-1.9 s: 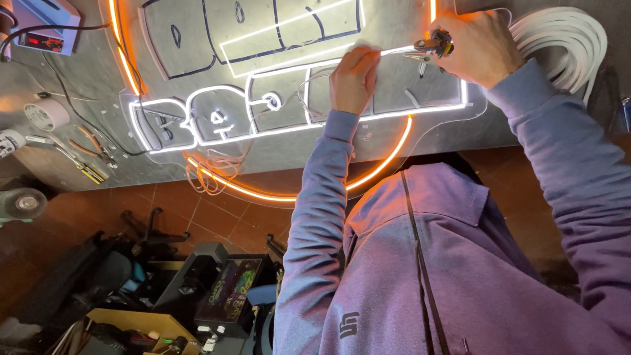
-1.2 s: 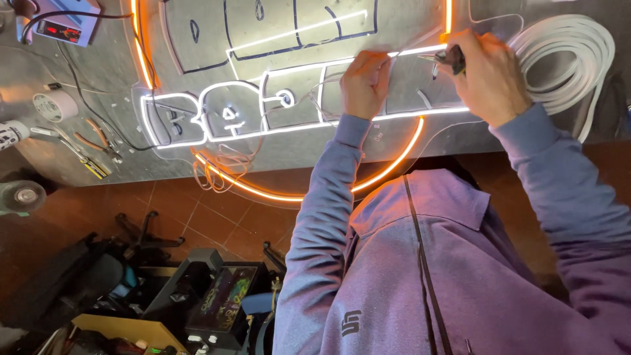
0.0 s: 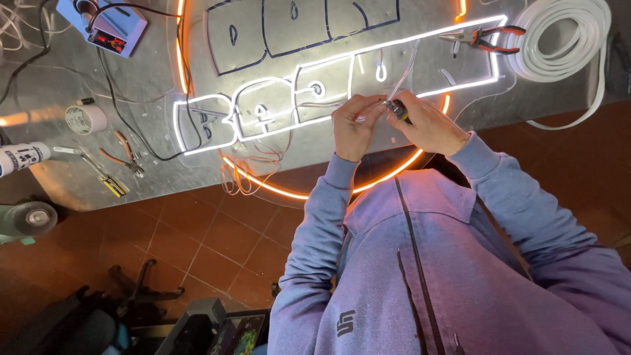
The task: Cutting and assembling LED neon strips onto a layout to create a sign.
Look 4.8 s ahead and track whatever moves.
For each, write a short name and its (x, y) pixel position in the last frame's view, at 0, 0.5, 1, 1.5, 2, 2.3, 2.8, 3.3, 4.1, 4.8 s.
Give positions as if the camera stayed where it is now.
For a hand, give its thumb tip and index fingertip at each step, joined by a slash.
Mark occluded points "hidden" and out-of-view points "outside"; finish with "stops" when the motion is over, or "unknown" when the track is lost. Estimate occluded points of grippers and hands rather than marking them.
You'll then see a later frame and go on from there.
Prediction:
yellow and black wire cutters: (397, 109) (397, 120) (401, 126) (410, 119) (431, 122) (437, 122) (437, 127) (414, 139) (624, 55) outside
loose bundle of thin wire: (248, 171) (248, 171) (248, 171) (237, 169) (247, 163) (42, 191) (36, 104) stops
short piece of pale wire: (405, 75) (404, 90) (378, 130) (379, 129) (396, 128) (403, 129) (401, 131) (415, 134) (438, 139) (485, 101)
left hand: (387, 108)/(384, 98) (394, 112)/(395, 110) (360, 149)/(361, 143) (276, 150)/(230, 145) (242, 162)/(243, 159) outside (162, 127)/(167, 125) (389, 157)/(396, 137) (440, 156)/(439, 151) (477, 99)/(487, 78)
right hand: (387, 116)/(394, 107) (383, 128)/(394, 127) (381, 131)/(383, 136) (391, 125)/(396, 116) (412, 120)/(417, 120) (420, 120)/(424, 122) (409, 131)/(414, 131) (392, 153)/(397, 148) (622, 54)/(630, 48) outside

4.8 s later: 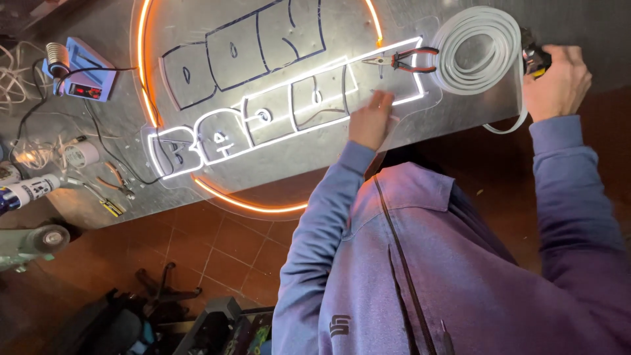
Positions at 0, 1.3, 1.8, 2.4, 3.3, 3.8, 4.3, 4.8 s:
yellow and black wire cutters: (536, 60) (397, 71) (399, 66) (476, 55) (471, 60) stops
orange and black needle-nose pliers: (399, 61) (383, 67) (385, 64) (462, 52) (458, 56) stops
short piece of pale wire: (392, 117) (367, 84) (367, 82) (365, 81) (366, 82) (371, 77) stops
left hand: (387, 115)/(389, 96) (375, 78)/(372, 80) stops
right hand: (537, 69)/(546, 51) (400, 70)/(397, 61) (398, 67)/(397, 59) (472, 57)/(477, 47) (471, 64)/(473, 52) stops

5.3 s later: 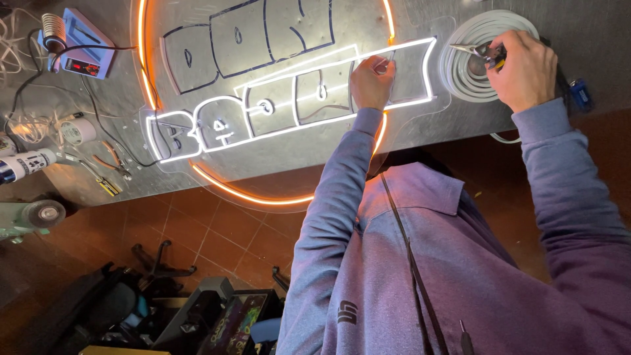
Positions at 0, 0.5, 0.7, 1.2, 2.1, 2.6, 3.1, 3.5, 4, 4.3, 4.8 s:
yellow and black wire cutters: (497, 56) (581, 46) (621, 67) (606, 95) (601, 91) (603, 92) (565, 97) (568, 94) (593, 96) (589, 104) (415, 72)
orange and black needle-nose pliers: (483, 51) (504, 57) stops
black-handled pliers: (561, 69) (561, 69) (561, 69) (561, 69) (561, 69) (561, 69) (559, 74) (561, 74) (578, 76) (563, 83) (385, 72)
short piece of pale wire: (383, 66) (365, 77) (372, 78) hidden hidden hidden hidden hidden (342, 92) (321, 110) (314, 132)
left hand: (391, 65)/(386, 65) (370, 68)/(370, 65) (379, 73)/(379, 70) (398, 65)/(393, 64) (397, 66)/(393, 64) (398, 64)/(392, 63) (393, 62)/(387, 63) (387, 63)/(386, 64) (339, 80)/(341, 78) (321, 102)/(324, 101) (316, 124)/(318, 122)
right hand: (495, 60)/(499, 48) (575, 45)/(586, 36) (614, 70)/(629, 62) (597, 97)/(611, 92) (591, 92)/(606, 85) (591, 94)/(607, 88) (552, 107)/(576, 84) (555, 103)/(579, 80) (576, 105)/(600, 89) (562, 115)/(583, 87) (412, 77)/(402, 55)

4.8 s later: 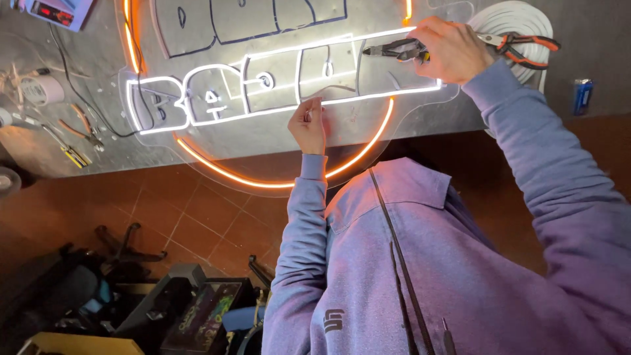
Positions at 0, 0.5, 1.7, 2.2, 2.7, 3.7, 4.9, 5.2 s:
yellow and black wire cutters: (422, 53) (422, 43) (425, 48) (433, 57) (412, 68) (439, 52) (462, 51) (463, 52)
short piece of pale wire: (315, 110) (313, 112) (315, 111) (317, 111) (365, 99) hidden hidden hidden
left hand: (318, 102)/(320, 100) (312, 106)/(315, 105) (316, 103)/(316, 103) (319, 104)/(320, 103) (369, 100)/(368, 95) (384, 93)/(385, 80) (399, 62)/(401, 40) (398, 65)/(401, 41)
right hand: (419, 59)/(411, 35) (422, 48)/(413, 23) (419, 52)/(417, 26) (429, 69)/(423, 48) (406, 75)/(406, 55) (437, 59)/(431, 36) (456, 58)/(454, 30) (457, 58)/(455, 31)

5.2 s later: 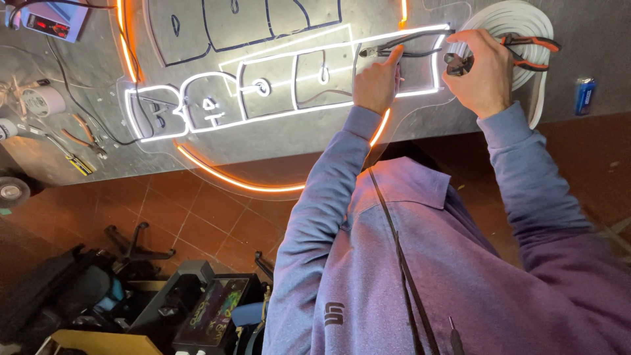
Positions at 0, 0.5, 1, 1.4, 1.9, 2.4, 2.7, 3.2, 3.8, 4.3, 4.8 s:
yellow and black wire cutters: (458, 63) (463, 117) (390, 145) (397, 140) (526, 107) (530, 57) (521, 102) (376, 179) (366, 184) (354, 189) (347, 197)
orange and black needle-nose pliers: (515, 47) (515, 47) (515, 47) (515, 47) (515, 47) (511, 44) (503, 87) (364, 176) (358, 177) (349, 180) (347, 187)
short piece of thin copper-colored wire: (325, 93) (325, 93) (325, 93) (325, 93) (339, 89) (340, 99) (323, 139) hidden hidden hidden hidden
left hand: (394, 71)/(397, 48) (385, 110)/(376, 89) (367, 159)/(365, 163) (366, 160)/(359, 164) (326, 106)/(326, 98) (325, 118)/(327, 107) (322, 155)/(324, 151) (322, 176)/(331, 182) (303, 187)/(314, 188) (305, 195)/(316, 193) (295, 203)/(310, 201)
right hand: (453, 69)/(450, 43) (454, 112)/(461, 105) (373, 159)/(378, 152) (381, 152)/(386, 147) (511, 103)/(523, 101) (527, 61)/(544, 44) (500, 111)/(519, 93) (379, 198)/(365, 184) (365, 201)/(354, 192) (353, 206)/(341, 196) (345, 210)/(333, 206)

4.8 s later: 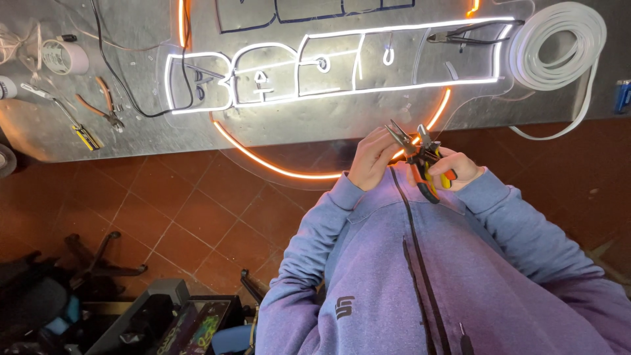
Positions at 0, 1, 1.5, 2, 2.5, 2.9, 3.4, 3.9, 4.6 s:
yellow and black wire cutters: (432, 155) (436, 124) (455, 104) (459, 105) (448, 115) (440, 117) (454, 120) (435, 95) (425, 125)
orange and black needle-nose pliers: (414, 156) (402, 122) (410, 127) (409, 131) (408, 144) (405, 153) (407, 158) (390, 142) (385, 139)
left hand: (398, 142)/(408, 147) (407, 129)/(403, 105) (412, 145)/(415, 129) (412, 147)/(408, 146) (405, 164)/(408, 160) (404, 172)/(410, 162) (407, 175)/(407, 181) (390, 159)/(384, 139) (388, 153)/(386, 145)
right hand: (426, 169)/(413, 165) (417, 119)/(422, 116) (419, 108)/(435, 105) (434, 100)/(436, 118) (448, 77)/(442, 80) (438, 77)/(450, 83) (448, 76)/(460, 88) (446, 119)/(427, 67) (427, 136)/(419, 105)

